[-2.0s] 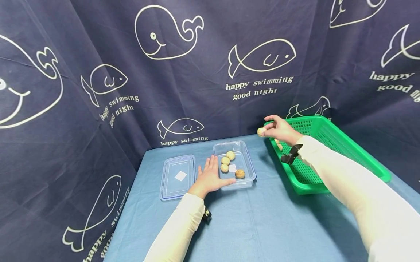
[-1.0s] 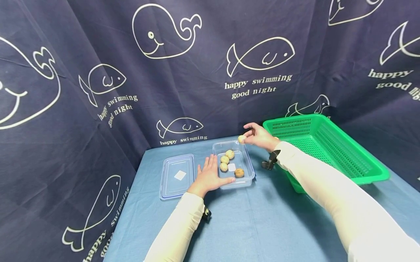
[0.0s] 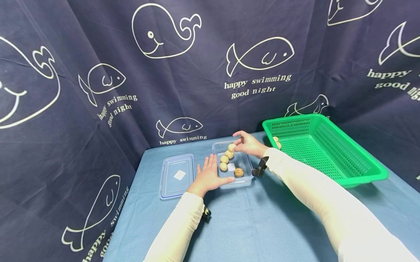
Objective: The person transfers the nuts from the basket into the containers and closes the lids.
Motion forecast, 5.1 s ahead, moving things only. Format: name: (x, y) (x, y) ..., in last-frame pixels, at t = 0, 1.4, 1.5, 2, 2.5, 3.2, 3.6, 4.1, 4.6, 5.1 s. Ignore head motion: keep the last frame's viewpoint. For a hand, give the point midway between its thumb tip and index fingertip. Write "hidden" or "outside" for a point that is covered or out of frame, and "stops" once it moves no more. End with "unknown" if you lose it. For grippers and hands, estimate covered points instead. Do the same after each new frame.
pale round walnut: (232, 148) (229, 172) stops
right hand: (237, 143) (257, 127) (261, 125) (276, 125) (281, 129) (283, 138) (283, 140) (282, 142) (283, 142) (284, 138)

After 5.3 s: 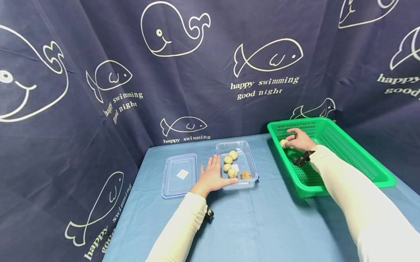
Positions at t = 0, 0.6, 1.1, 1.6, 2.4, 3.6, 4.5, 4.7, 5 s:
pale round walnut: (283, 143) (282, 135) (274, 132) (260, 135) (243, 145) (234, 167) stops
right hand: (290, 138) (289, 129) (281, 125) (266, 129) (248, 140) (246, 141) (282, 124) (283, 125) (287, 128)

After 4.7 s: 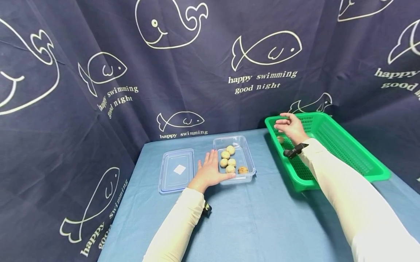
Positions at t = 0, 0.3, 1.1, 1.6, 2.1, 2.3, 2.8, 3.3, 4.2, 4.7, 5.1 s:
pale oval walnut: (281, 139) (281, 139) (281, 139) (281, 139) (280, 133) (280, 130) (276, 123) (269, 123) (247, 132) (243, 165) (243, 165)
right hand: (281, 120) (285, 123) (285, 135) (286, 135) (286, 128) (287, 125) (283, 117) (275, 117) (253, 127) (248, 133) (247, 133)

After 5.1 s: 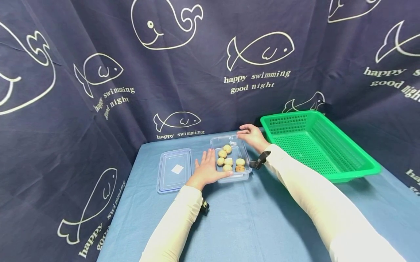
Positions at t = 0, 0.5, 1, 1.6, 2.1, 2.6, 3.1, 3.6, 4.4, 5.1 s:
right hand: (243, 132) (244, 137) (246, 153) (245, 159) (241, 160) (231, 148) (204, 145) (188, 146) (186, 153) (190, 152)

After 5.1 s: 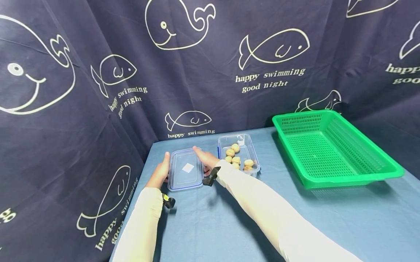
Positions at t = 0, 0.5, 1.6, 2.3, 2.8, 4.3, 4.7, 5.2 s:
clear plastic lid with blue rim: (186, 169) (186, 161) (207, 133) (223, 127) (231, 126) (231, 120) (234, 124) (235, 127)
left hand: (172, 160) (170, 152) (186, 126) (203, 120) (210, 119) (217, 121) (222, 129) (224, 132)
right hand: (201, 152) (203, 143) (228, 115) (245, 110) (254, 109) (252, 117) (250, 123) (249, 129)

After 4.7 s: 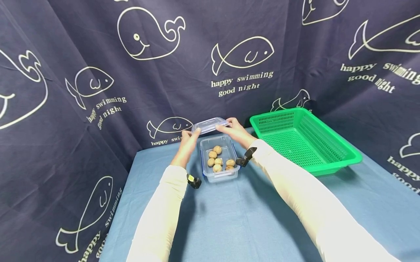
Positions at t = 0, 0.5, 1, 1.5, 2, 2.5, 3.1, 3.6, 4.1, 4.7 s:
clear plastic lid with blue rim: (210, 126) (211, 129) (212, 131) (214, 139) (218, 146) (218, 151) (219, 154) stops
left hand: (199, 131) (203, 135) (204, 137) (207, 145) (210, 155) (210, 162) (211, 166) (211, 169) (208, 155) (211, 147)
right hand: (225, 124) (225, 130) (226, 134) (227, 141) (231, 151) (233, 158) (235, 163) (234, 164) (234, 150) (229, 144)

